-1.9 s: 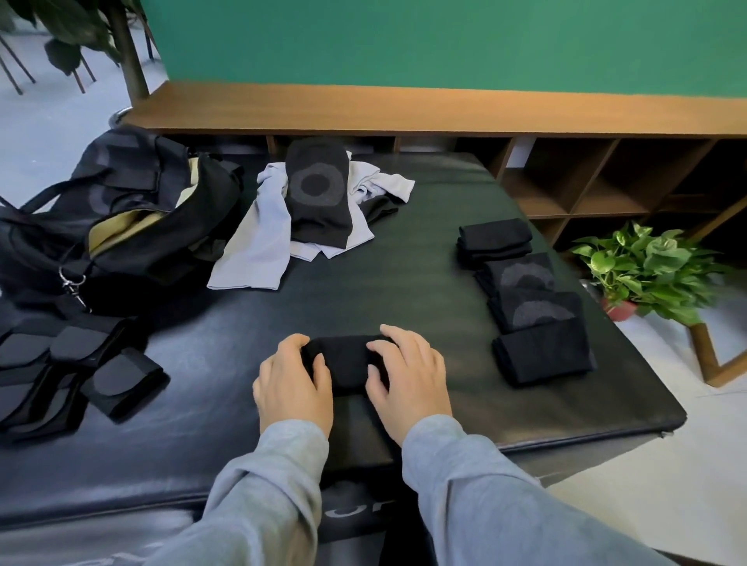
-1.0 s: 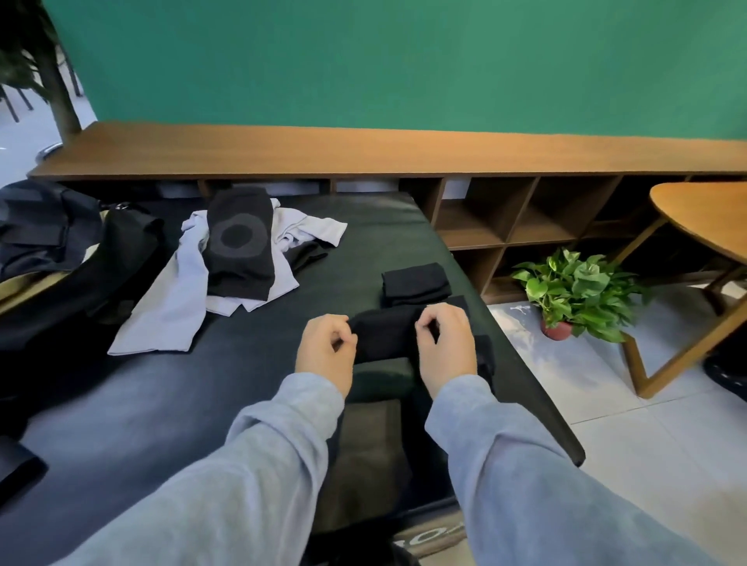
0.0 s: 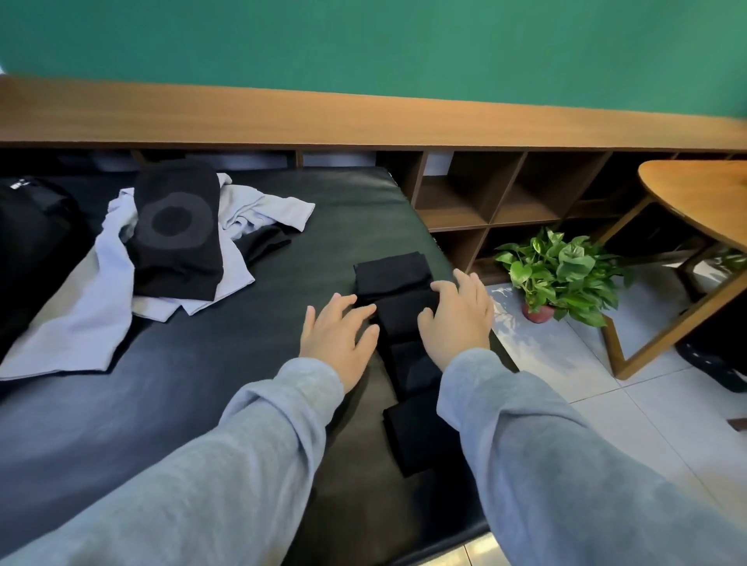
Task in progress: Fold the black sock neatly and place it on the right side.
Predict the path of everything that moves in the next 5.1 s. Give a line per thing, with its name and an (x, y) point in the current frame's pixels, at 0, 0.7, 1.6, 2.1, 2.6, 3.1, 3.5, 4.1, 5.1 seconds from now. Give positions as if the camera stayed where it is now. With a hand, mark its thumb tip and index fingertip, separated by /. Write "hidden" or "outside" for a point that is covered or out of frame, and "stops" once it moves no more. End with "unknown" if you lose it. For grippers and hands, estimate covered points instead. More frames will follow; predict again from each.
black sock with gray ring: (176, 229) (176, 229) (176, 229) (187, 258) (189, 370) (199, 412) (198, 415) (187, 429) (216, 432)
left hand: (369, 320)/(371, 297) (212, 332)/(208, 296) (220, 305)/(216, 280) (198, 332)/(217, 312) (204, 451)/(223, 406) (131, 525)/(139, 481) (138, 516)/(146, 477) (117, 489)/(105, 506) (152, 511)/(157, 478)
right hand: (433, 305)/(434, 280) (280, 372)/(281, 359) (287, 350)/(288, 354) (286, 349)/(286, 345) (232, 445)/(223, 412) (257, 489)/(242, 458) (259, 485)/(242, 452) (237, 470)/(251, 471) (205, 516)/(221, 481)

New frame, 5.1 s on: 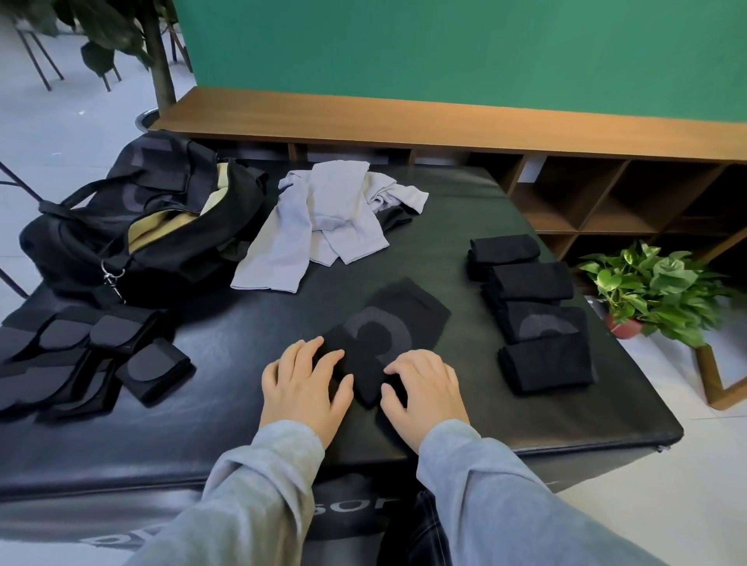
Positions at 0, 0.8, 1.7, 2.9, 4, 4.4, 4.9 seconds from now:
black sock with gray ring: (381, 338) (382, 340) (380, 341) (359, 348) (354, 341) (356, 339) (360, 350)
left hand: (345, 377)/(337, 365) (333, 385)/(330, 363) (346, 386)/(335, 359) (380, 424)/(369, 380) (327, 369)/(327, 358) (352, 383)/(346, 359) (323, 366)/(324, 339)
right hand: (383, 385)/(383, 372) (389, 388)/(386, 380) (396, 380)/(402, 360) (410, 381)/(400, 358) (396, 356)/(404, 351) (389, 371)/(385, 343) (395, 366)/(397, 366)

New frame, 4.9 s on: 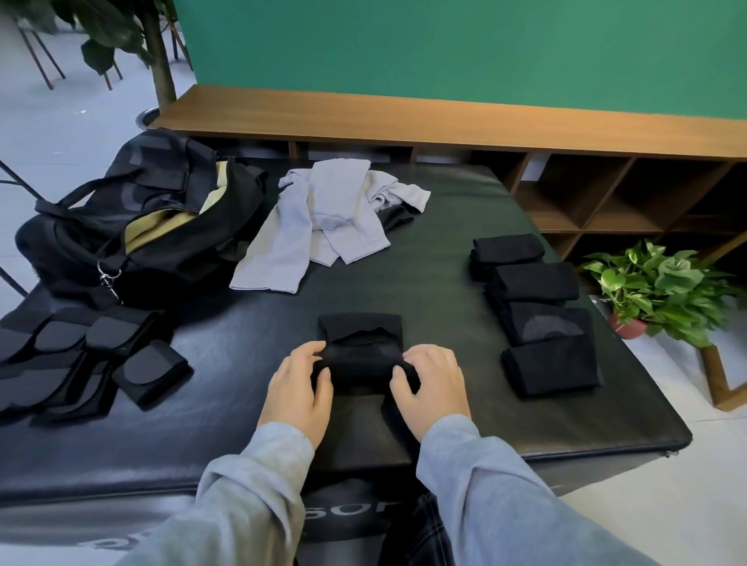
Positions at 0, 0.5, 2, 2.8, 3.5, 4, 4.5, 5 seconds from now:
black sock with gray ring: (361, 352) (367, 377) (480, 360) (566, 324) (552, 317) stops
left hand: (323, 369)/(323, 341) (336, 374)/(324, 338) (435, 371)/(463, 365) (547, 342)/(540, 314) (468, 301)/(469, 283) (415, 264)/(411, 239) (414, 245)/(399, 228) (412, 241)/(391, 230)
right hand: (396, 369)/(398, 369) (397, 372)/(397, 359) (508, 349)/(530, 357) (609, 310)/(628, 308) (521, 316)/(540, 282) (515, 316)/(532, 279) stops

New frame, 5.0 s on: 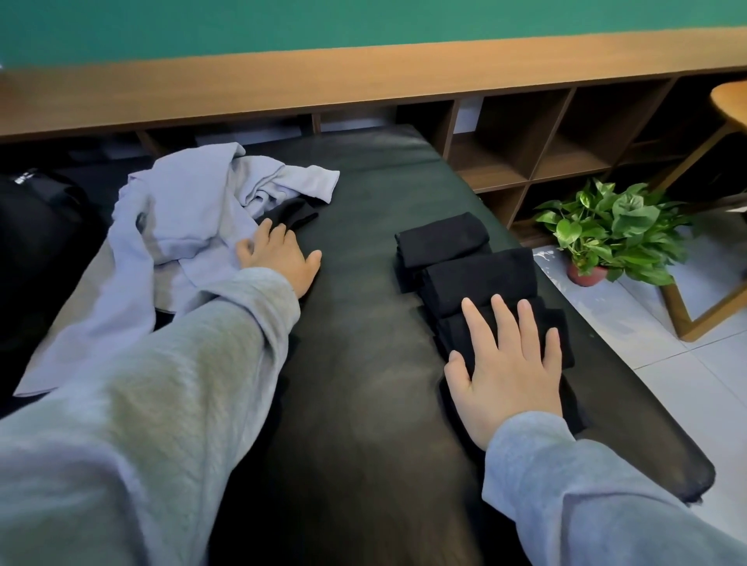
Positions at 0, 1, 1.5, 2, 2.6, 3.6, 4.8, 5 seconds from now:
black sock with gray ring: (287, 218) (290, 359) (258, 439) (245, 490) (250, 458) (265, 448) (252, 477) (249, 494)
left hand: (314, 248)/(287, 235) (324, 465)/(342, 405) outside/(297, 538) (202, 549)/(211, 474) (226, 518)/(208, 461) (262, 517)/(262, 487) (234, 512)/(232, 502) (242, 522)/(226, 512)
right hand: (456, 345)/(470, 287) (455, 384)/(430, 336) (319, 503)/(303, 477) (320, 561)/(293, 492) (327, 480)/(328, 457) (360, 465)/(341, 453) (321, 491)/(318, 469) (318, 506)/(316, 479)

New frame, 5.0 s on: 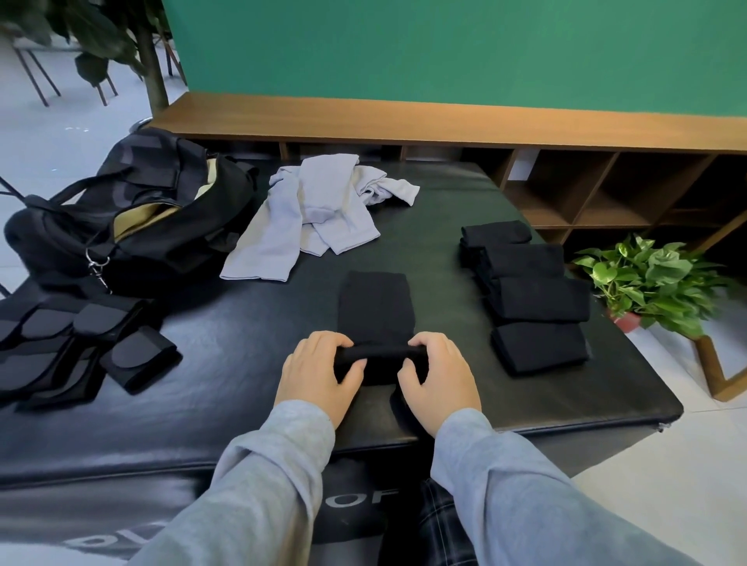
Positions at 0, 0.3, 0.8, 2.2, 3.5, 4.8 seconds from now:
black sock with gray ring: (378, 327) (378, 329) (372, 330) (375, 342) (382, 345) (373, 339)
left hand: (361, 356)/(353, 348) (348, 353)/(352, 345) (333, 340)/(342, 332) (339, 333)/(334, 324) (343, 347)/(347, 326) (340, 343)/(335, 328)
right hand: (406, 359)/(406, 345) (413, 353)/(410, 345) (409, 346)/(401, 339) (405, 343)/(405, 343) (414, 348)/(418, 341) (399, 351)/(403, 329)

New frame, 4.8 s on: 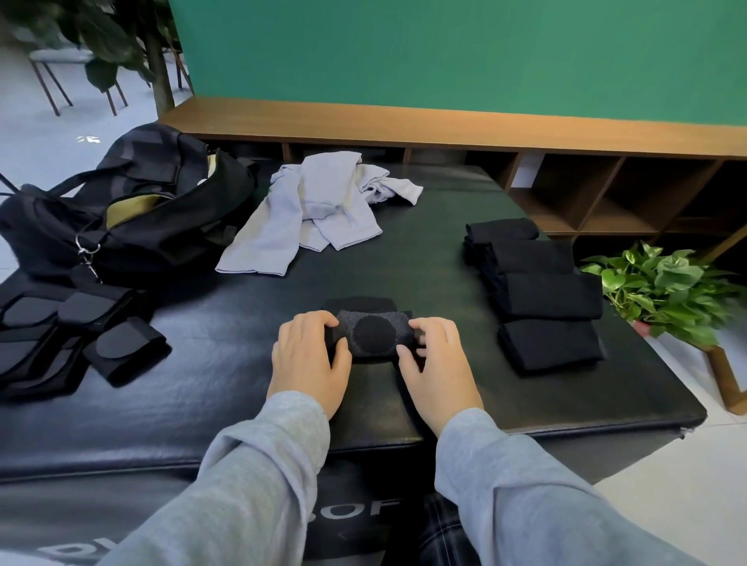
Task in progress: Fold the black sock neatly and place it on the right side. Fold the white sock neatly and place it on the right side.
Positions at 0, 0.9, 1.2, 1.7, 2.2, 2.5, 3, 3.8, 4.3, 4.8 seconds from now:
black sock with gray ring: (372, 331) (377, 340) (377, 349) (372, 345) (472, 330) (549, 328) (534, 336) (553, 337) stops
left hand: (338, 337)/(333, 321) (343, 355)/(351, 326) (352, 337)/(347, 330) (345, 332)/(329, 303) (447, 317)/(447, 284) (520, 329)/(539, 304) (527, 350)/(537, 306) (448, 358)/(440, 313) (375, 340)/(364, 301) (335, 287)/(311, 259)
right hand: (400, 346)/(404, 323) (410, 352)/(409, 347) (413, 336)/(414, 332) (392, 341)/(411, 312) (505, 330)/(525, 308) (587, 324)/(599, 307) (561, 346)/(549, 305) (494, 335)/(491, 294) (397, 351)/(412, 314) (387, 339)/(397, 301)

